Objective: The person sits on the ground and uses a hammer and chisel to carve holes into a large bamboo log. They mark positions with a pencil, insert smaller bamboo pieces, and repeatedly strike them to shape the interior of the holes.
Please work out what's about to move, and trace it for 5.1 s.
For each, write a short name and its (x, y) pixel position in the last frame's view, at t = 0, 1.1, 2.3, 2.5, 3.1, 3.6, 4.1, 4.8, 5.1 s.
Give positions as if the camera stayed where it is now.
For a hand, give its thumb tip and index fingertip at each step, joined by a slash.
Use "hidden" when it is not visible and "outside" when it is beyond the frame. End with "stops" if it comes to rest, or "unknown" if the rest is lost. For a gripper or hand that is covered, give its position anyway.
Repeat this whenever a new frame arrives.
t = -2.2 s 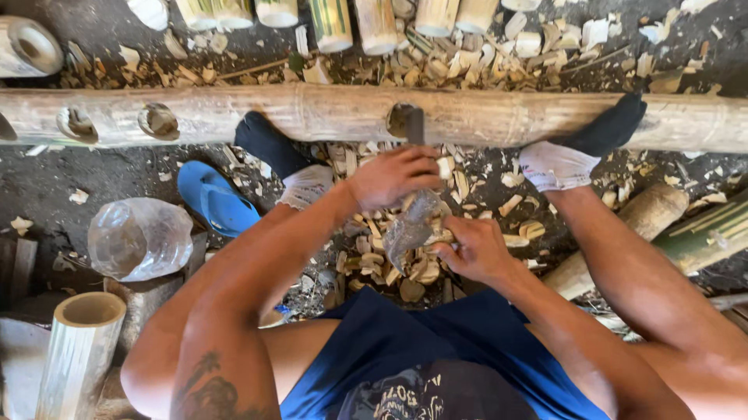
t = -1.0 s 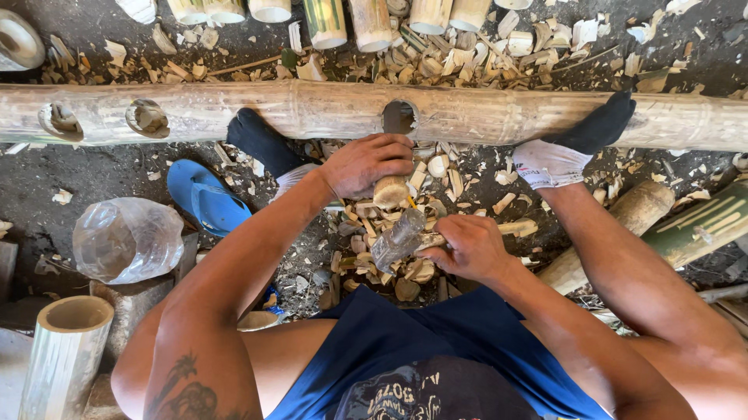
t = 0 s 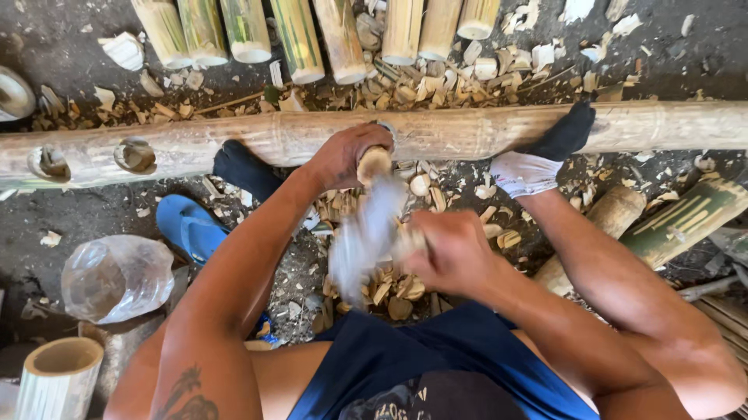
claw hammer with wooden handle: (392, 243) (492, 180) (433, 254) (430, 244) (438, 293) (415, 279) (428, 243) (430, 288) (423, 229)
chisel with wooden handle: (375, 157) (335, 43) (400, 181) (402, 180) (403, 177) (404, 168) (402, 173) (400, 178) (396, 169)
left hand: (382, 175)/(391, 144) (346, 34)/(323, 20) (396, 205)/(416, 207) (390, 205)/(419, 207) (398, 193)/(428, 192) (396, 186)/(428, 183) (398, 194)/(428, 190) (391, 194)/(421, 180) (392, 194)/(420, 178)
right hand: (407, 239)/(423, 226) (488, 199)/(488, 196) (437, 273)/(466, 259) (428, 262)/(457, 249) (415, 264)/(436, 250) (423, 268)/(434, 253) (436, 261)/(460, 242) (431, 294)/(454, 263) (426, 259)/(441, 244)

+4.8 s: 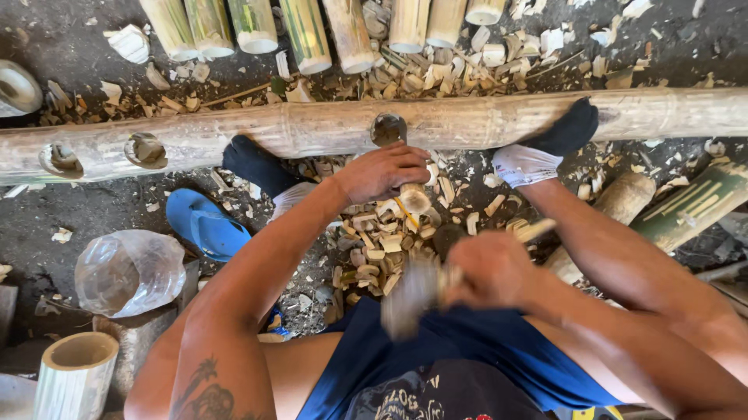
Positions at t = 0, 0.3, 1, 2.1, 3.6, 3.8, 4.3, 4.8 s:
claw hammer with wooden handle: (439, 283) (431, 226) (447, 210) (446, 207) (446, 224) (440, 227) (426, 237) (389, 264)
chisel with wooden handle: (407, 178) (403, 170) (391, 152) (410, 160) (377, 185) (369, 184) (369, 175) (370, 170)
left hand: (398, 194)/(428, 180) (400, 195)/(427, 178) (397, 175)/(423, 173) (419, 172)/(430, 156) (375, 197)/(399, 177) (361, 177)/(384, 168) (375, 171)/(387, 157) (372, 164)/(388, 151)
right hand: (441, 289)/(462, 259) (435, 255)/(450, 241) (457, 227)/(479, 219) (446, 230)/(474, 221) (445, 238)/(457, 227) (439, 243)/(454, 232) (425, 254)/(456, 244) (392, 264)/(420, 238)

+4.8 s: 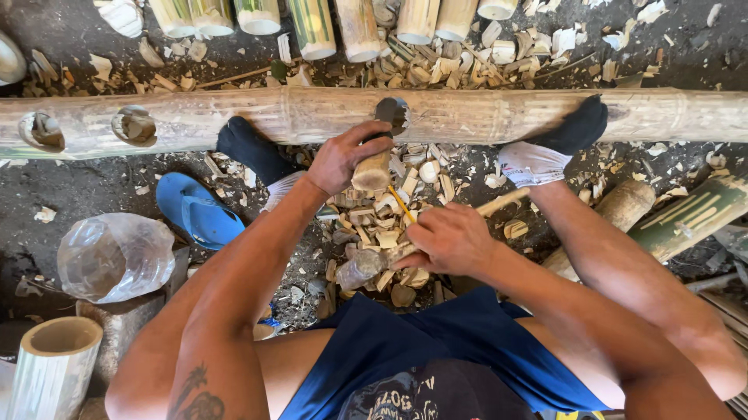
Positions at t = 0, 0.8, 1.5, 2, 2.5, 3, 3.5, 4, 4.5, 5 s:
claw hammer with wooden handle: (392, 257) (369, 280) (493, 185) (495, 217) (488, 242) (504, 139) (456, 61) (505, 90) (492, 104) (448, 79)
chisel with wooden handle: (374, 160) (376, 140) (429, 141) (434, 159) (423, 145) (406, 78) (401, 69) (345, 16) (378, 71) (372, 81)
left hand: (376, 154)/(393, 141) (372, 157)/(388, 126) (430, 175)/(461, 152) (436, 178)/(459, 165) (431, 168)/(446, 147) (421, 97)/(430, 68) (420, 91)/(425, 63) (382, 40)/(368, 14) (393, 84)/(391, 54) (390, 91)/(397, 50)
right hand: (395, 256)/(425, 231) (395, 291)/(414, 254) (486, 196)/(487, 195) (493, 237)/(501, 231) (469, 239)/(473, 218) (450, 138)/(450, 139) (453, 85)/(455, 102) (497, 119)/(486, 135) (488, 128)/(480, 142) (451, 111)/(448, 110)

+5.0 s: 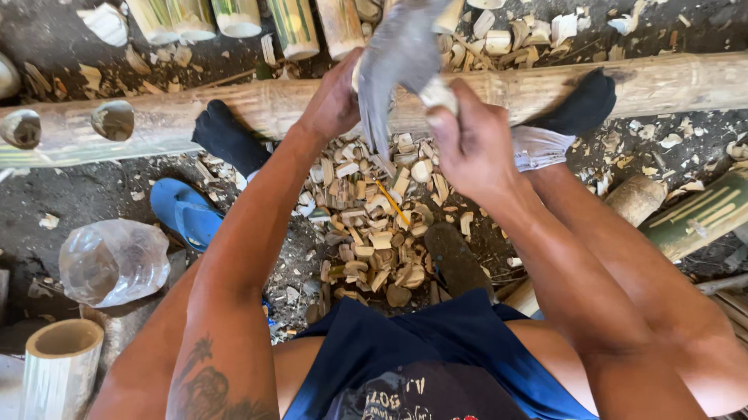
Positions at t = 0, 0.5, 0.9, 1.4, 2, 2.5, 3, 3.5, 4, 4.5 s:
claw hammer with wooden handle: (423, 79) (450, 43) (436, 78) (372, 41) (394, 36) (429, 201) (462, 203) stops
chisel with wooden handle: (360, 82) (372, 75) (388, 133) (365, 68) (364, 40) (376, 173) (355, 186) stops
green bamboo piece with shaved end: (294, 28) (294, 28) (294, 28) (294, 28) (294, 28) (294, 28) (294, 28) outside outside (317, 18)
left hand: (382, 91)/(387, 49) (389, 89)/(386, 39) (399, 163)/(408, 133) (391, 72)/(385, 42) (382, 68)/(375, 46) (401, 165)/(385, 134) (338, 119)/(336, 112) (310, 88)/(290, 56) (288, 95)/(264, 63) (311, 29)/(299, 14)
right hand: (435, 111)/(437, 110) (461, 84)/(440, 71) (447, 99)/(459, 118) (396, 58)/(421, 73) (415, 56)/(428, 88) (449, 194)/(456, 199) (343, 106)/(349, 99) (304, 30)/(333, 11) (305, 45)/(348, 25) (363, 141)/(389, 90)

